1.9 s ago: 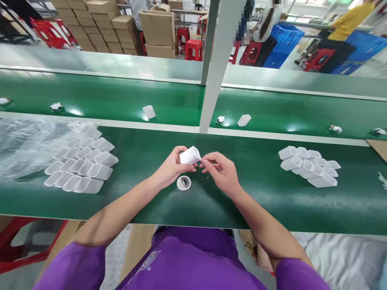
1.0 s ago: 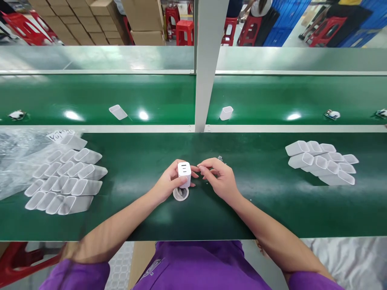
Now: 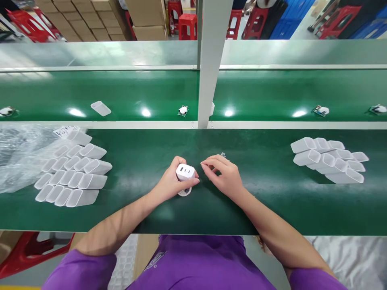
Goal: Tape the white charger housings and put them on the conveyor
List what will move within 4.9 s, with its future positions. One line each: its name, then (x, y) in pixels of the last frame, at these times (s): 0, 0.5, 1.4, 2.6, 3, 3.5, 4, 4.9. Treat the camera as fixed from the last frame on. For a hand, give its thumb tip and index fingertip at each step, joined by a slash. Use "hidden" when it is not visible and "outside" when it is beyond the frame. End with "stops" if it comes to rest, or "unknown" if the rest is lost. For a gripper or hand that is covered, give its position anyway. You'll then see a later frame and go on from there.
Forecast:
white charger housing with USB ports: (186, 172) (193, 173) (192, 173) (191, 177) (188, 180) stops
left hand: (199, 179)/(185, 168) (198, 177)/(199, 163) (198, 180)/(195, 158) (191, 170)/(195, 166) (192, 173)/(196, 168) (194, 175)/(197, 169) (192, 177)/(196, 169) (190, 172)/(196, 169)
right hand: (205, 165)/(201, 167) (205, 170)/(198, 171) (205, 172)/(199, 170) (196, 172)/(194, 168) (195, 176)/(192, 173) (196, 177)/(193, 173) (196, 178)/(191, 178) (199, 173)/(197, 172)

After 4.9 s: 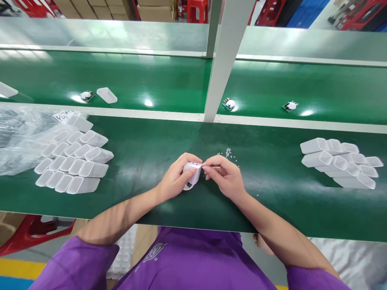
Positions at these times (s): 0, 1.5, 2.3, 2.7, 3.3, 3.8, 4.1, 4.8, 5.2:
white charger housing with USB ports: (192, 173) (197, 167) (196, 168) (195, 162) (192, 155) (172, 136) (173, 137) (195, 170) (199, 177)
left hand: (195, 166)/(201, 164) (204, 177)/(196, 159) (205, 175)/(192, 161) (198, 169)/(192, 156) (195, 158)/(194, 149) (170, 132)/(169, 130) (179, 143)/(172, 131) (197, 178)/(202, 157) (201, 184)/(208, 161)
right hand: (205, 169)/(203, 167) (210, 164)/(204, 163) (207, 166)/(200, 163) (202, 175)/(195, 160) (207, 159)/(200, 153) (216, 172)/(216, 175) (220, 175)/(219, 182) (215, 160)/(212, 163) (212, 160)/(209, 161)

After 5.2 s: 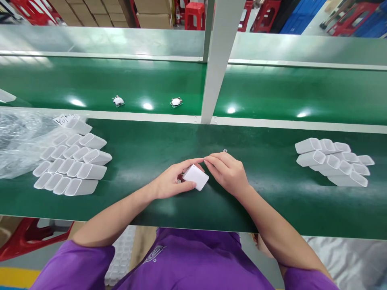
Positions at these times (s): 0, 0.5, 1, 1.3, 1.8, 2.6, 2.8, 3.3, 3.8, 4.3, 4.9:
white charger housing with USB ports: (196, 177) (198, 174) (197, 171) (196, 171) (195, 170) (192, 168) (194, 172) (192, 176) (193, 178) (194, 177) (194, 173)
left hand: (197, 184)/(205, 161) (200, 183)/(201, 162) (197, 178)/(204, 153) (199, 178)/(204, 153) (199, 175)/(204, 155) (191, 164)/(199, 152) (192, 168)/(201, 155) (191, 168)/(199, 163) (193, 169)/(201, 164) (194, 171)/(201, 164) (197, 172)/(200, 161)
right hand: (208, 161)/(205, 162) (211, 161)/(207, 163) (207, 167)/(201, 167) (207, 168)/(200, 166) (204, 171)/(195, 167) (198, 170)/(191, 162) (199, 168)/(195, 167) (205, 163)/(200, 163) (205, 162)/(199, 161) (203, 163)/(201, 165) (203, 167)/(199, 168)

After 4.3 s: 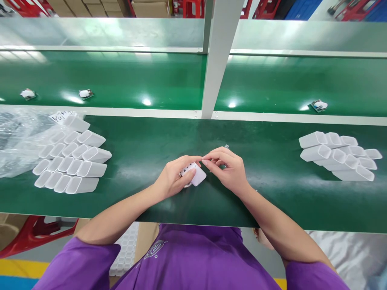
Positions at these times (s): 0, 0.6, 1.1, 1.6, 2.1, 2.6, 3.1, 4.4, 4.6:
white charger housing with USB ports: (195, 174) (195, 170) (196, 169) (194, 167) (195, 167) (199, 167) (198, 168) (196, 173) (195, 172)
small white tape roll: (186, 180) (186, 180) (186, 180) (186, 180) (186, 180) (186, 180) (186, 180) (206, 166) (206, 165)
right hand: (204, 160)/(203, 162) (204, 163)/(200, 165) (206, 164)/(200, 165) (201, 169)/(193, 168) (201, 168)/(192, 167) (198, 167)/(198, 165) (197, 167)/(198, 168) (201, 166)/(195, 156) (201, 165)/(197, 156)

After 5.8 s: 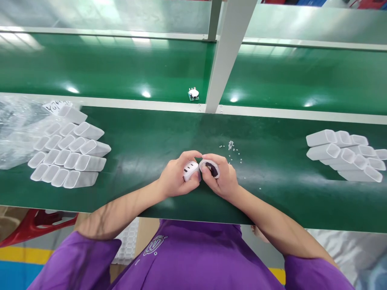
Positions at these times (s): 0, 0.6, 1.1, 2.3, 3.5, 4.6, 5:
white charger housing with USB ports: (192, 172) (187, 167) (178, 153) (150, 179) (174, 174) (191, 167) (192, 167)
small white tape roll: (209, 168) (221, 156) (221, 153) (211, 156) (213, 169) (223, 163) (223, 164)
left hand: (196, 171)/(201, 157) (190, 160)/(188, 144) (183, 146)/(183, 140) (157, 178)/(154, 182) (191, 169)/(185, 170) (205, 153)/(206, 158) (207, 156)/(205, 158)
right hand: (203, 167)/(201, 158) (220, 151)/(217, 144) (218, 148)/(214, 143) (200, 157)/(206, 146) (197, 166)/(198, 165) (211, 155)/(206, 156) (210, 157)/(204, 156)

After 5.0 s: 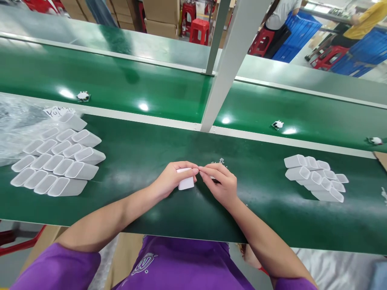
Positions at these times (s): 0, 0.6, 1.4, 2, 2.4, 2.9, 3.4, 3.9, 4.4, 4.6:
white charger housing with USB ports: (186, 179) (186, 180) (187, 185) (191, 184) (192, 185) (192, 185) (194, 178) stops
left hand: (201, 169)/(198, 171) (201, 170)/(198, 175) (192, 175)/(198, 164) (196, 178)/(198, 163) (196, 176)/(198, 162) (198, 177)/(198, 163) (199, 185)/(202, 168) (199, 184)/(201, 169) (197, 183)/(199, 168) (197, 181)/(198, 164)
right hand: (203, 171)/(198, 169) (202, 172)/(199, 172) (199, 177)/(198, 178) (202, 176)/(198, 178) (203, 177)/(197, 176) (203, 176)/(197, 177) (204, 174)/(201, 175) (205, 176)/(200, 176) (204, 177)/(194, 175) (203, 175)/(197, 171)

